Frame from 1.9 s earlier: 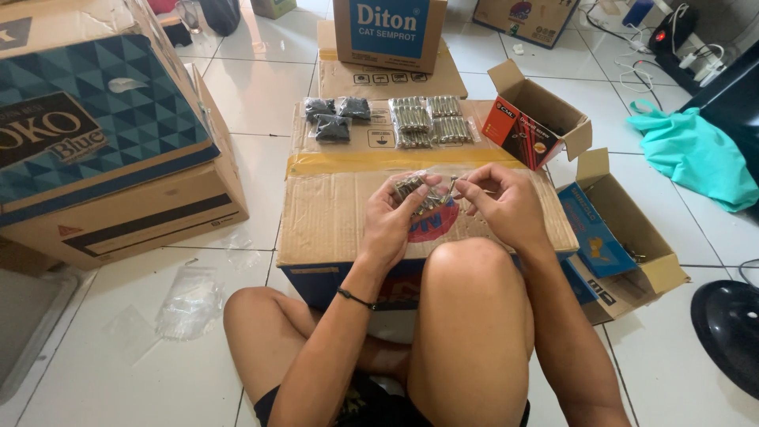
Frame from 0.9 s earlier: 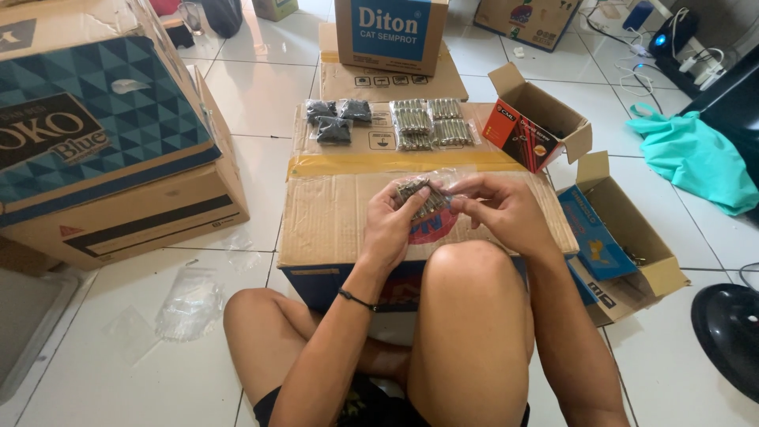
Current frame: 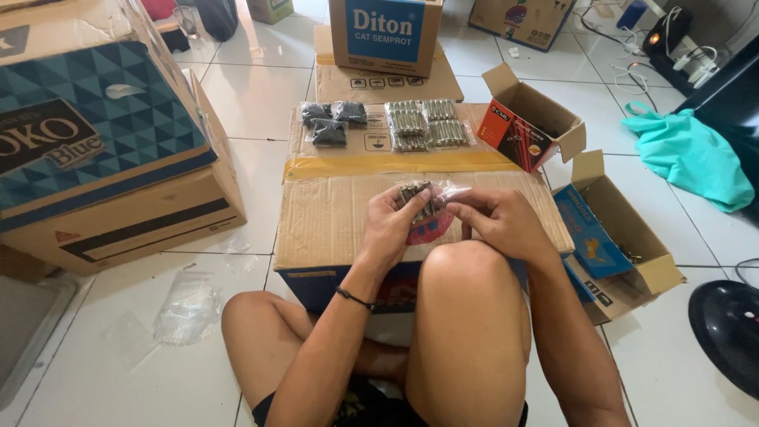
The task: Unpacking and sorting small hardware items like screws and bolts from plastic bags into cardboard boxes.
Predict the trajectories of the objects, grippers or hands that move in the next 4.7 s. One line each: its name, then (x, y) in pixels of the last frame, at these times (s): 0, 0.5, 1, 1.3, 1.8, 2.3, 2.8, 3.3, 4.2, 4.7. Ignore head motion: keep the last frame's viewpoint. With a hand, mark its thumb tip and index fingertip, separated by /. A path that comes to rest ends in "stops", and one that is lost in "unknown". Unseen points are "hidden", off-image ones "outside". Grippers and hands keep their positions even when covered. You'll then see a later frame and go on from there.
clear plastic bag of screws: (425, 199) (425, 201) (429, 207) (429, 206) (436, 212) (434, 210) (429, 205) stops
few metal screws: hidden hidden hidden hidden hidden hidden hidden hidden (628, 202) (506, 183)
left hand: (433, 191)/(430, 188) (441, 193)/(433, 188) (430, 179)/(437, 190) (431, 194)/(440, 190) (439, 204)/(441, 192) (446, 208)/(441, 185) (431, 202)/(434, 186) stops
right hand: (451, 206)/(439, 200) (462, 197)/(454, 190) (463, 206)/(454, 199) (478, 199)/(472, 196) (455, 216)/(453, 205) (453, 213)/(459, 205) (583, 185)/(578, 180) (606, 246)/(610, 233) (633, 197)/(640, 193) (516, 172)/(532, 160)

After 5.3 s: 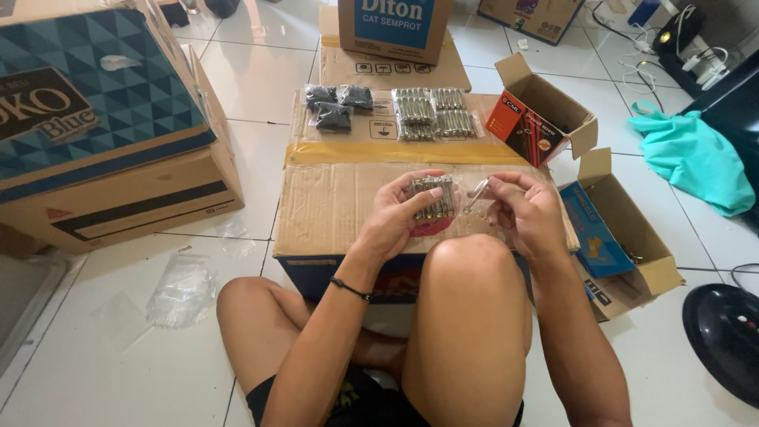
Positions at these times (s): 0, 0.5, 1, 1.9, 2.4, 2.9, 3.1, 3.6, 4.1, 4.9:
few metal screws: hidden hidden hidden hidden (628, 221) (545, 183) (515, 187) (476, 197) (472, 202) (465, 210)
left hand: (445, 192)/(442, 170) (447, 194)/(444, 170) (439, 190)/(442, 172) (430, 186)/(443, 180) stops
right hand: (491, 180)/(491, 175) (478, 196)/(483, 175) (480, 196)/(474, 176) (611, 253)/(609, 237) (631, 227)/(628, 221) (541, 188)/(550, 173) (521, 181)/(535, 170) (507, 188)/(492, 181) (483, 199)/(471, 180) (470, 203)/(463, 209)

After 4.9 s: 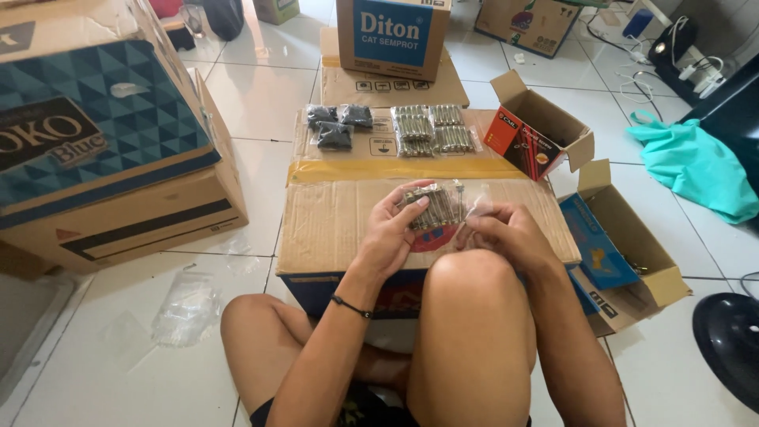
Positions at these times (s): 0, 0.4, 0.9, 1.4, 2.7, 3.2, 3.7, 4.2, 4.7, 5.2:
few metal screws: (464, 224) (467, 195) (461, 193) hidden (470, 200) (458, 191) (457, 193) (456, 197) (463, 195) hidden
left hand: (428, 200)/(431, 180) (432, 199)/(432, 179) (433, 203)/(435, 184) (447, 212)/(449, 191) (430, 204)/(436, 193) (432, 203)/(439, 193) (435, 204)/(436, 188) (442, 209)/(438, 189) (434, 203)/(433, 190) (428, 200)/(431, 185)
right hand: (468, 216)/(461, 223) (468, 203)/(468, 196) (469, 193)/(471, 177) (460, 206)/(454, 184) (473, 203)/(477, 194) (456, 205)/(458, 195) (463, 210)/(465, 182) (457, 207)/(461, 184) (472, 195)/(479, 181) (477, 186)/(479, 155)

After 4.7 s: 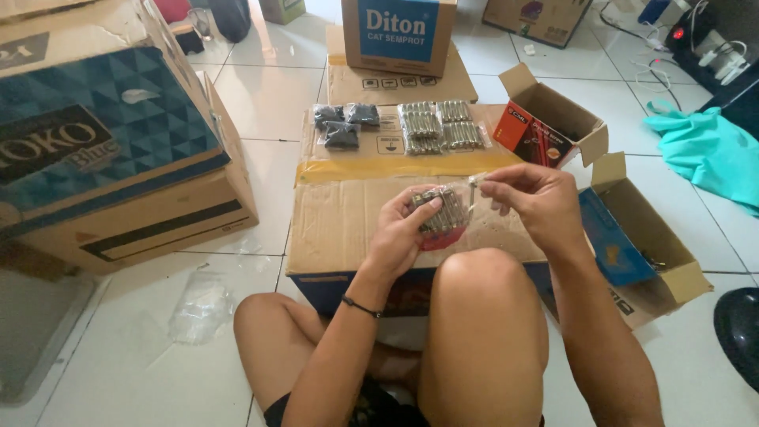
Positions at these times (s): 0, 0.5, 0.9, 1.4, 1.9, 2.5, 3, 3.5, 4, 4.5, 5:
clear plastic bag of screws: (441, 210) (440, 205) (444, 214) (450, 223) (448, 221) (443, 216) (444, 216) (441, 212) (442, 212) (444, 209) (437, 203)
metal screw: hidden hidden hidden hidden hidden (525, 196) (511, 190) (518, 173) (485, 196) hidden hidden
left hand: (442, 200)/(441, 186) (436, 196)/(439, 182) (434, 198)/(446, 194) (444, 200)/(456, 200) (444, 200)/(457, 200) (435, 196)/(448, 188) (434, 196)/(447, 186) (427, 193)/(443, 182) (426, 193)/(443, 181) (426, 191)/(444, 181) (413, 190)/(430, 177)
right hand: (480, 190)/(488, 176) (486, 181)/(487, 150) (632, 176)/(634, 174) (625, 255)/(625, 243) (645, 225)/(647, 219) (537, 206)/(534, 198) (508, 194)/(512, 184) (524, 196)/(521, 171) (507, 214)/(485, 195) (493, 199)/(473, 190) (472, 234)/(490, 226)

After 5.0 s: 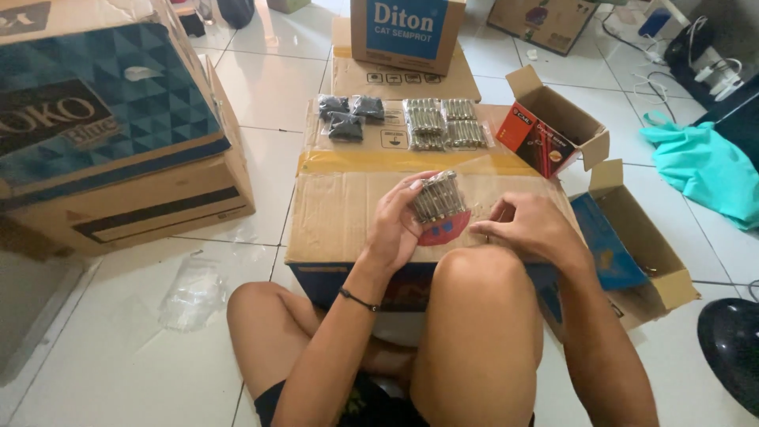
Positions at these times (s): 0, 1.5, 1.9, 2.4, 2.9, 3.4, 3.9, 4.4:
clear plastic bag of screws: (439, 198) (441, 201) (440, 199) (442, 203) (443, 198) (443, 190) (457, 208) (454, 208)
metal screw: (489, 235) (485, 196) (489, 195) (485, 195) hidden hidden hidden hidden
left hand: (416, 184)/(433, 173) (423, 186)/(437, 174) (420, 183)/(434, 171) (424, 185)/(438, 174) (416, 182)/(435, 172) (439, 191)/(440, 169) (457, 196)/(454, 184) (453, 184)/(449, 176)
right hand: (471, 231)/(490, 224) (489, 189)/(480, 184) (497, 181)/(489, 170) (488, 182)/(476, 178) (538, 193)/(534, 159) (468, 193)/(464, 185) (478, 194)/(469, 181) (472, 188)/(467, 174)

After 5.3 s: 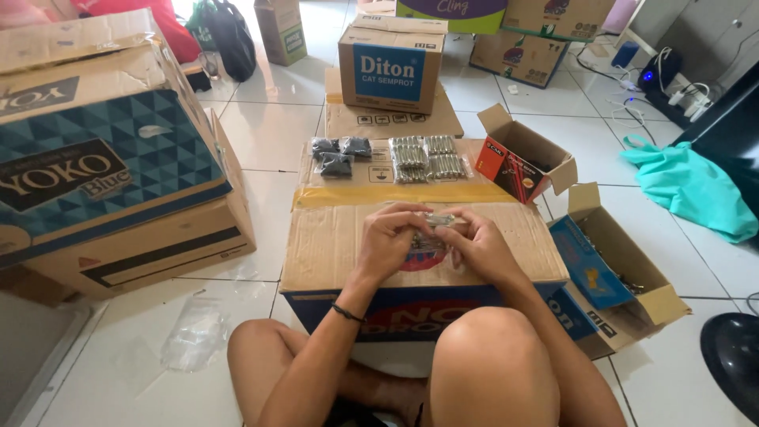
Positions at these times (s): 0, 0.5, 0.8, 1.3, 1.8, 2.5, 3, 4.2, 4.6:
clear plastic bag of screws: (432, 229) (421, 240) (417, 241) (420, 221) (457, 116) (440, 152) (431, 151) stops
left hand: (418, 220)/(431, 232) (417, 236)/(415, 225) (414, 245)/(413, 230) (413, 226)/(415, 206) (386, 229)/(385, 224) (382, 231)/(385, 222) (383, 230)/(385, 222) (175, 372)/(159, 363) (193, 367)/(179, 361)
right hand: (439, 231)/(437, 216) (427, 240)/(430, 239) (416, 236)/(421, 234) (420, 221)/(417, 208) (466, 117)/(463, 113) (441, 165)/(438, 154) (416, 169)/(430, 145) stops

